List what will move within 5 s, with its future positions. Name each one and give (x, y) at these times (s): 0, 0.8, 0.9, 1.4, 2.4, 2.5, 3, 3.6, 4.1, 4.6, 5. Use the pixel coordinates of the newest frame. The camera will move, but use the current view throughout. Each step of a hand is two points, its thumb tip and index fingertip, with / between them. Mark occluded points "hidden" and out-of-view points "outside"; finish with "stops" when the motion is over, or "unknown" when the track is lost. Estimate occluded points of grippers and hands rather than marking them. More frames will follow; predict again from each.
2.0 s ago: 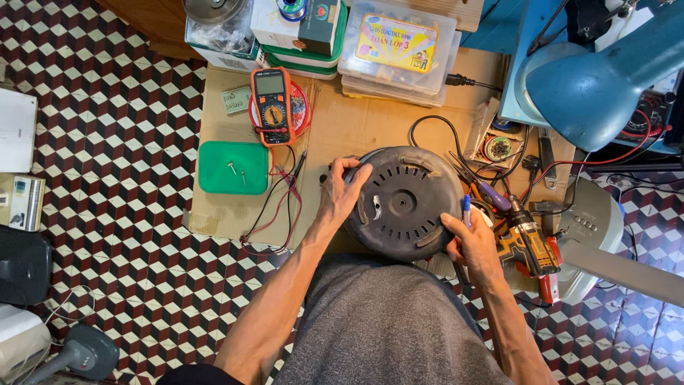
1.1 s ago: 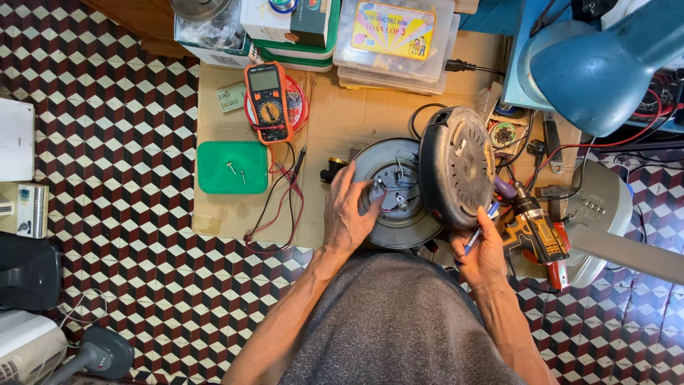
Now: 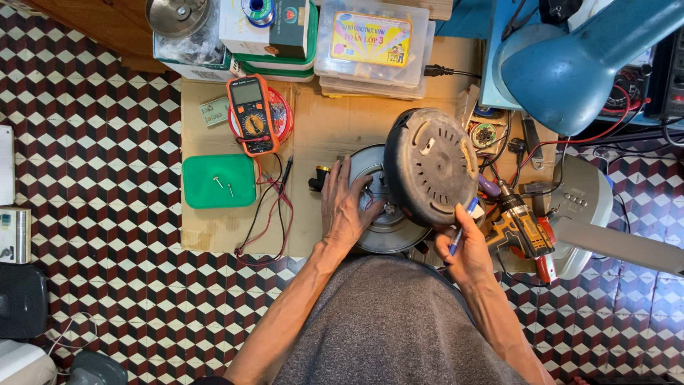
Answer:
round black plastic kettle base cover: (432, 168) (441, 165) (440, 166) (432, 155) (450, 150) (453, 152) (448, 153) stops
blue and white marker pen: (463, 226) (470, 225) (478, 225) (485, 205) (489, 190) (493, 195) (484, 202) (466, 206) stops
left hand: (381, 205)/(369, 177) (357, 147)/(357, 145) (361, 145)/(360, 142) (365, 138)/(364, 137) (383, 145)/(378, 145) stops
right hand: (464, 207)/(446, 213) (471, 203)/(452, 208) (478, 201)/(454, 205) (489, 178)/(477, 174) (502, 157)/(481, 157) (505, 163)/(485, 161) (478, 181)/(461, 183) (466, 190)/(449, 194) stops

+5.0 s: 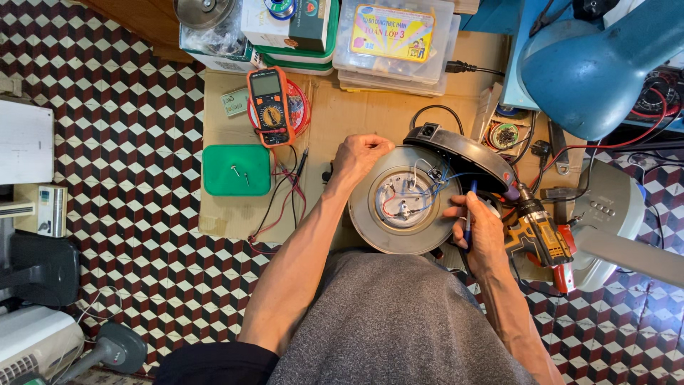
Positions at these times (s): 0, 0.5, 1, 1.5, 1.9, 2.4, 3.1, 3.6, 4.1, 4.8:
blue and white marker pen: (470, 212) (451, 202) (428, 207) (424, 194) (435, 178) (450, 161) (349, 185) (244, 165) (362, 127) (353, 123)
left hand: (391, 147)/(387, 147) (385, 147)/(382, 147) (380, 148)/(379, 151) (365, 148)/(366, 148) (408, 213)/(405, 200) (425, 210)/(439, 219) (347, 195)/(369, 191) (274, 165)/(290, 164) (367, 136)/(362, 148) (360, 126)/(369, 128)
right hand: (473, 195)/(455, 200) (452, 202)/(439, 201) (426, 194)/(416, 198) (425, 188)/(417, 189) (423, 186)/(426, 181) (440, 169)/(432, 176) (370, 218)/(361, 235) (388, 256)/(385, 268) (417, 204)/(414, 199) (400, 205)/(402, 200)

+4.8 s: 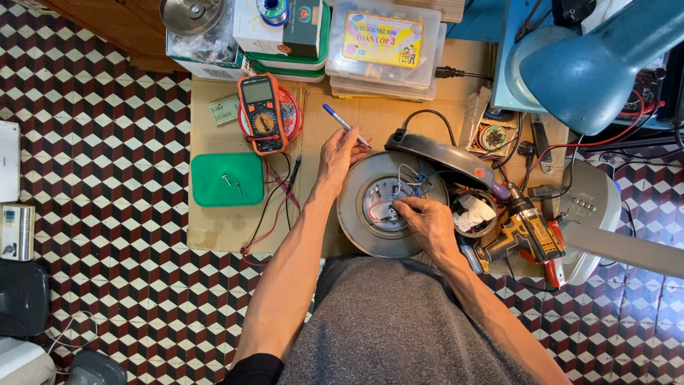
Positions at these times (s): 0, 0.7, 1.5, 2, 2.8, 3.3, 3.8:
blue and white marker pen: (346, 126) (362, 116) (364, 116) (369, 115) stops
left hand: (355, 129)/(362, 132) (371, 124)/(377, 127) (373, 126)/(377, 125) (377, 126)/(381, 127) stops

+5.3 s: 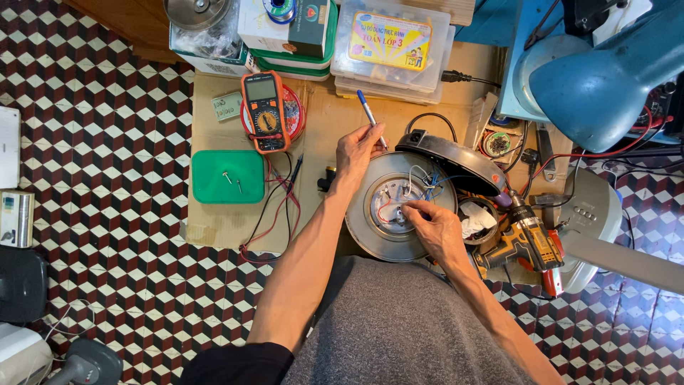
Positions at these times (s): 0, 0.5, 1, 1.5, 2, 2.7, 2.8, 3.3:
blue and white marker pen: (371, 118) (352, 135) (388, 138) (389, 144) (447, 5) outside outside hidden
left hand: (380, 126)/(383, 128) (365, 141)/(373, 143) (398, 143)/(407, 143) (389, 144)/(415, 150) (339, 174)/(331, 160) (355, 198)/(351, 189) stops
right hand: (408, 210)/(408, 204) (422, 189)/(422, 173) (420, 174)/(425, 156) (408, 170)/(416, 158) (463, 10)/(464, 2) outside outside outside

